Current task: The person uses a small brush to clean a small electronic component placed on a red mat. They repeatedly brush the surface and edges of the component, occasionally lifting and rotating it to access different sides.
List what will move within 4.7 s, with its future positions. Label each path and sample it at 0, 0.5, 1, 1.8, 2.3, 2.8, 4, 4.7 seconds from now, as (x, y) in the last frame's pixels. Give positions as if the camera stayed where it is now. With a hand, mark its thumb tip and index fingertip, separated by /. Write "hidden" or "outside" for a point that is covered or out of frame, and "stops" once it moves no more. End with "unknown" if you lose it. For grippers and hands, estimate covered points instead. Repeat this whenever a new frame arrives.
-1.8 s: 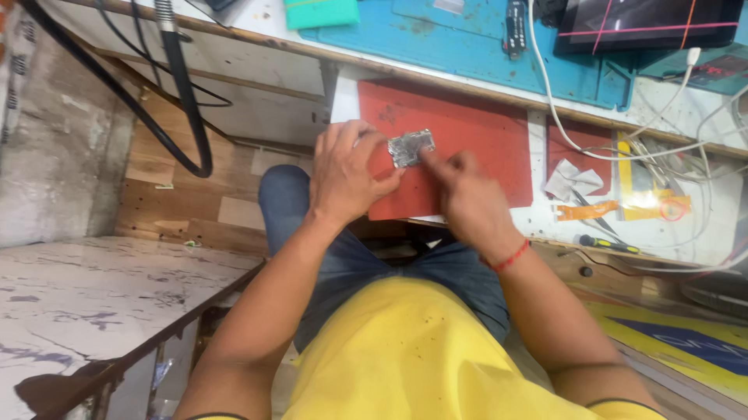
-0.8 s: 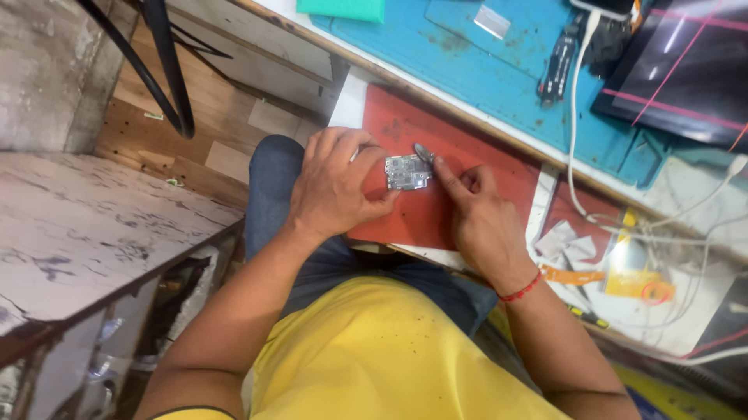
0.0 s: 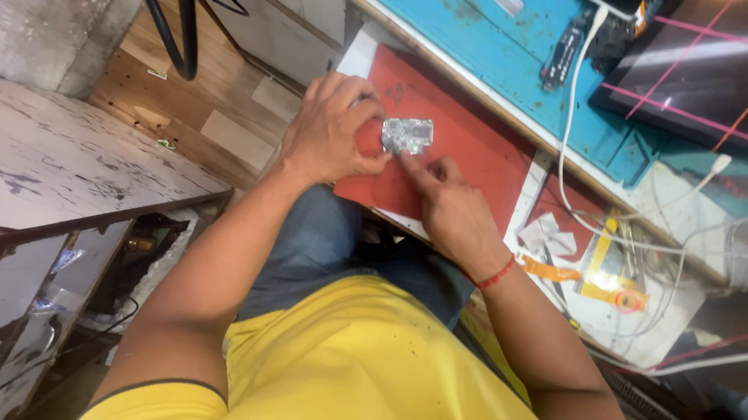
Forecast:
small silver circuit board: (408, 135) (408, 125) (413, 118) (409, 131) (412, 133) (407, 133) (400, 141) (397, 151)
small purple-handled brush: (400, 149) (397, 140) (402, 137) (430, 136) (436, 121) (431, 121) (423, 126) (411, 154)
left hand: (383, 157)/(378, 121) (384, 150)/(381, 110) (390, 140)/(387, 97) (387, 153)/(385, 111) (387, 156)/(384, 116) (384, 156)/(378, 120) (383, 164)/(378, 120) (385, 172)/(371, 135)
right hand: (434, 188)/(407, 151) (424, 186)/(406, 142) (422, 181)/(408, 136) (445, 186)/(432, 143) (455, 177)/(444, 131) (457, 187)/(439, 136) (437, 185)/(429, 143) (431, 197)/(416, 153)

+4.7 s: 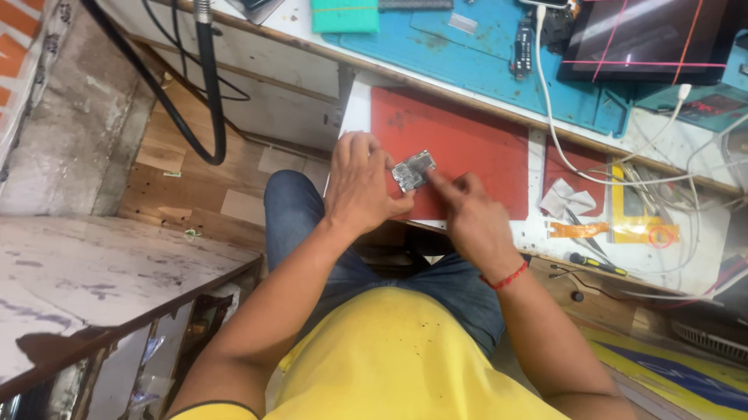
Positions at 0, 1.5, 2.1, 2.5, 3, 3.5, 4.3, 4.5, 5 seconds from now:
small purple-handled brush: (424, 170) (416, 155) (413, 175) (416, 178) (420, 173) (417, 183) (411, 186) stops
right hand: (452, 201)/(428, 169) (446, 194)/(426, 160) (445, 212)/(421, 177) (448, 220)/(423, 181) (444, 217)/(426, 177) (447, 221)/(423, 178) (442, 227)/(419, 183) (441, 228)/(413, 183) (443, 221)/(419, 180)

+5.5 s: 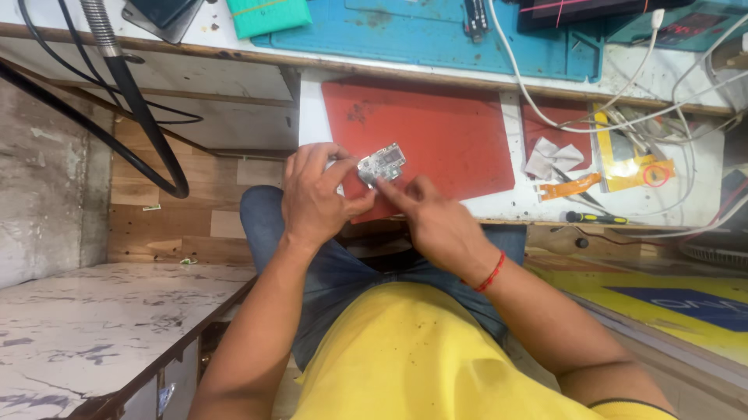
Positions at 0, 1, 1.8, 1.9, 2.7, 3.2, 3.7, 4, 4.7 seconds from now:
small purple-handled brush: (372, 180) (389, 171) (391, 147) (393, 144) (379, 164) (371, 176) (373, 179) (382, 166) (363, 214)
right hand: (417, 206)/(380, 171) (417, 201)/(394, 155) (425, 204)/(393, 162) (430, 197)/(403, 154) (418, 204)/(387, 164) (413, 204)/(381, 170) (412, 208)/(381, 174) (418, 206)/(391, 168) (405, 247)/(380, 219)

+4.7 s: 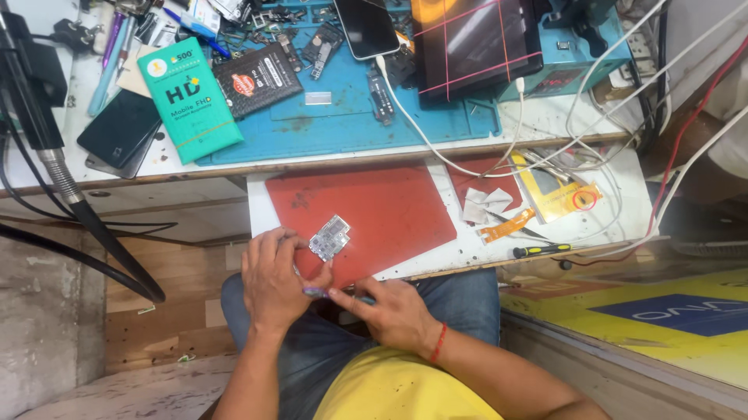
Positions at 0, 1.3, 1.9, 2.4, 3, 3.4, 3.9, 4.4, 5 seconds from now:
small purple-handled brush: (320, 292) (336, 250) (330, 246) (336, 246) (345, 217) (343, 245) (341, 221) (349, 222) (334, 252)
left hand: (325, 264)/(303, 245) (326, 266)/(304, 246) (326, 261)/(304, 244) (329, 263)/(304, 239) (329, 263)/(305, 242) (329, 263)/(307, 241) (330, 263)/(306, 240) (341, 266)/(313, 241) (332, 263)/(309, 239)
right hand: (366, 314)/(334, 295) (374, 287)/(346, 253) (370, 267)/(336, 241) (379, 268)/(342, 245) (383, 257)/(354, 225) (381, 265)/(347, 239) (382, 256)/(354, 227) (385, 256)/(354, 233) (383, 264)/(346, 240)

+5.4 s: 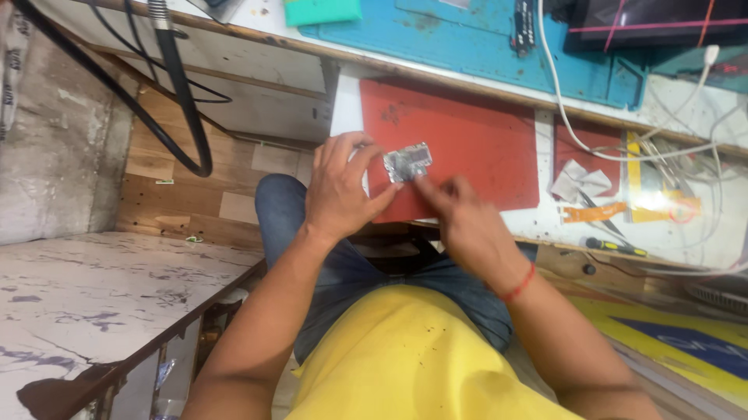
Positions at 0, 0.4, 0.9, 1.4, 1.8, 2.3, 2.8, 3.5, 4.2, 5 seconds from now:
small purple-handled brush: (413, 174) (417, 154) (422, 144) (400, 173) (519, 124) (493, 136) (478, 142) (406, 162) (408, 168) (422, 149)
right hand: (445, 201)/(419, 165) (436, 206)/(413, 164) (455, 197)/(428, 157) (433, 212)/(410, 175) (510, 152)/(513, 143) (492, 159)/(502, 153) (482, 175)/(487, 147) (437, 202)/(416, 155) (443, 196)/(423, 153) (451, 192)/(428, 146)

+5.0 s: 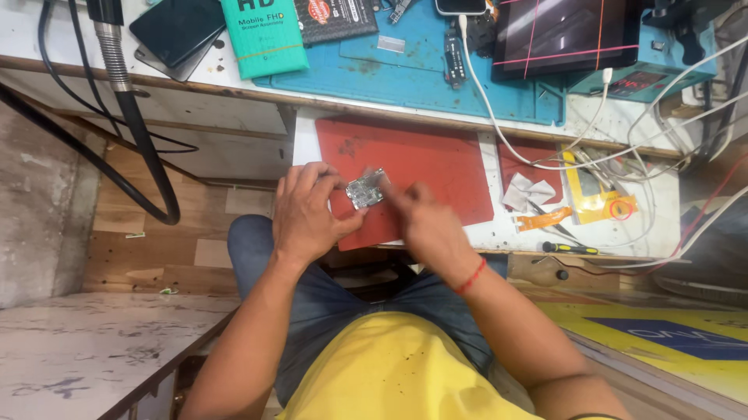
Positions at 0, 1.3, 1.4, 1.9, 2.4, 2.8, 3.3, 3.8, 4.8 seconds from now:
small silver circuit board: (367, 189) (370, 190) (370, 193) (369, 193) (370, 194) (365, 194) (361, 191) (358, 190) (359, 176)
small purple-handled brush: (375, 180) (374, 173) (386, 193) (380, 180) (364, 204) (377, 171) (374, 175) (371, 188) (369, 177)
left hand: (359, 212)/(342, 188) (359, 216)/(345, 194) (360, 213)/(344, 189) (362, 212)/(344, 192) (357, 215)/(344, 194) (357, 217)/(340, 192) (354, 212)/(336, 195) (349, 212)/(332, 190) (352, 202)/(334, 171)
right hand: (407, 218)/(381, 177) (415, 223)/(388, 184) (414, 218)/(388, 180) (418, 216)/(391, 182) (410, 221)/(376, 193) (404, 211)/(377, 180) (403, 218)/(379, 182) (402, 212)/(374, 178) (408, 205)/(376, 172)

